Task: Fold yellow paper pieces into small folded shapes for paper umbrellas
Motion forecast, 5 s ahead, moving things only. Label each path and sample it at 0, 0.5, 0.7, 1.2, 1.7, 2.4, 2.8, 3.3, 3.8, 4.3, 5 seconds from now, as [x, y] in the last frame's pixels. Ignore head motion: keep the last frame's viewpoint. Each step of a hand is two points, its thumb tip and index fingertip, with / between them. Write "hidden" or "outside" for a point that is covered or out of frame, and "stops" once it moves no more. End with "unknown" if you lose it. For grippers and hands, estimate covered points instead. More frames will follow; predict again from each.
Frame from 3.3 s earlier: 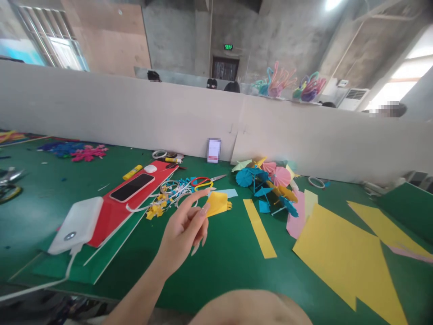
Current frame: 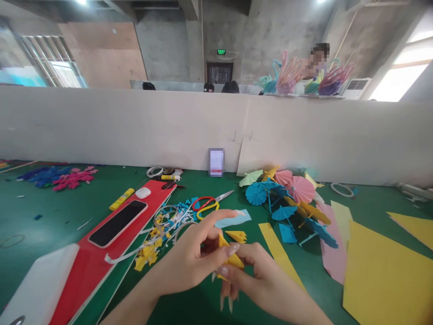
folded yellow paper piece: [230, 256] [230, 261] [232, 257] [234, 255] [231, 256] [229, 252] [229, 255] [230, 254] [234, 249] [232, 249] [233, 242]
left hand: [233, 245]/[238, 216] [233, 245]/[241, 220] [236, 245]/[240, 217] [237, 245]/[238, 220] [236, 247]/[221, 260] [225, 225]/[219, 254] [232, 236]/[220, 256] [232, 235]/[219, 256] [233, 242]/[225, 261] [229, 235]/[217, 254] [231, 233]/[221, 251]
right hand: [217, 266]/[218, 277] [214, 268]/[219, 283] [214, 267]/[219, 277] [219, 263]/[222, 275] [221, 266]/[223, 272] [233, 239]/[231, 259] [233, 246]/[227, 266] [223, 262]/[218, 258] [218, 259]/[228, 268] [233, 232]/[229, 257] [239, 232]/[235, 261]

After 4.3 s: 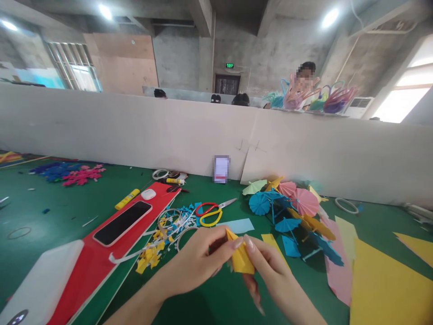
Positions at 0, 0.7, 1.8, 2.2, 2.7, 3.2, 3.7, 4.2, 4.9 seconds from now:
folded yellow paper piece: [240, 255] [242, 248] [246, 255] [248, 254] [247, 253] [254, 273] outside hidden hidden
left hand: [239, 240]/[225, 259] [240, 239]/[230, 256] [244, 242]/[228, 261] [246, 243]/[229, 261] [245, 242]/[230, 261] [254, 267]/[234, 283] outside unknown
right hand: [243, 238]/[236, 264] [249, 238]/[243, 268] [251, 241]/[243, 270] [233, 266]/[237, 273] [232, 271]/[240, 275] [239, 311]/[240, 306] outside unknown

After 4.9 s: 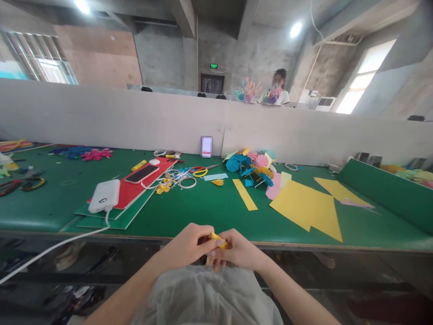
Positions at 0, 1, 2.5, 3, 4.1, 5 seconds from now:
folded yellow paper piece: [219, 241] [232, 242] [240, 257] [242, 268] [233, 233] [218, 211]
left hand: [219, 240]/[206, 250] [232, 234]/[216, 246] [241, 239]/[223, 254] [245, 254]/[223, 261] [232, 215]/[226, 224] [219, 199]/[219, 196]
right hand: [207, 258]/[211, 260] [221, 251]/[225, 252] [230, 255]/[231, 270] [233, 264]/[235, 286] [227, 229]/[231, 243] [215, 210]/[214, 209]

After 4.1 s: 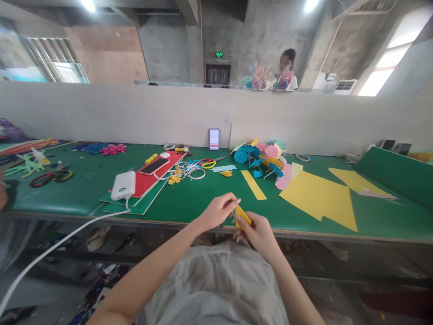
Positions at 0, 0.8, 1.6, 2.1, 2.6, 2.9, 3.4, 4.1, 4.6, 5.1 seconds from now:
folded yellow paper piece: [242, 218] [226, 199] [226, 197] [226, 201] [229, 201] [229, 207] stops
left hand: [241, 201]/[235, 210] [227, 188]/[227, 185] stops
right hand: [236, 215]/[239, 227] [223, 199]/[222, 198] [225, 196]/[223, 196] [225, 196]/[224, 195] [228, 194]/[227, 193] stops

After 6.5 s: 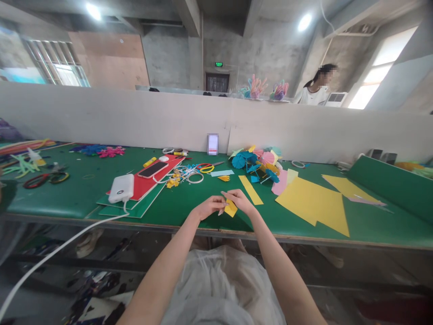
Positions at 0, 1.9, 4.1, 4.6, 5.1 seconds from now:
folded yellow paper piece: [230, 208] [215, 205] [209, 201] [210, 206] [210, 206]
left hand: [228, 205]/[232, 203] [219, 195]/[220, 193] unknown
right hand: [222, 194]/[220, 194] [218, 205]/[216, 206] [215, 205]/[214, 214] [210, 203]/[209, 205] [210, 205]/[209, 206]

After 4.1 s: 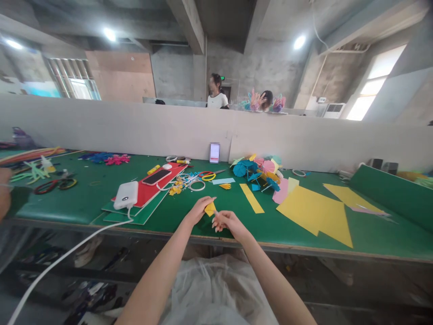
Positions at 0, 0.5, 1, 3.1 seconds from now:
folded yellow paper piece: [210, 209] [211, 214] [211, 214] [215, 217]
right hand: [216, 212]/[215, 222] [212, 210]/[210, 213] [211, 213]/[210, 213] unknown

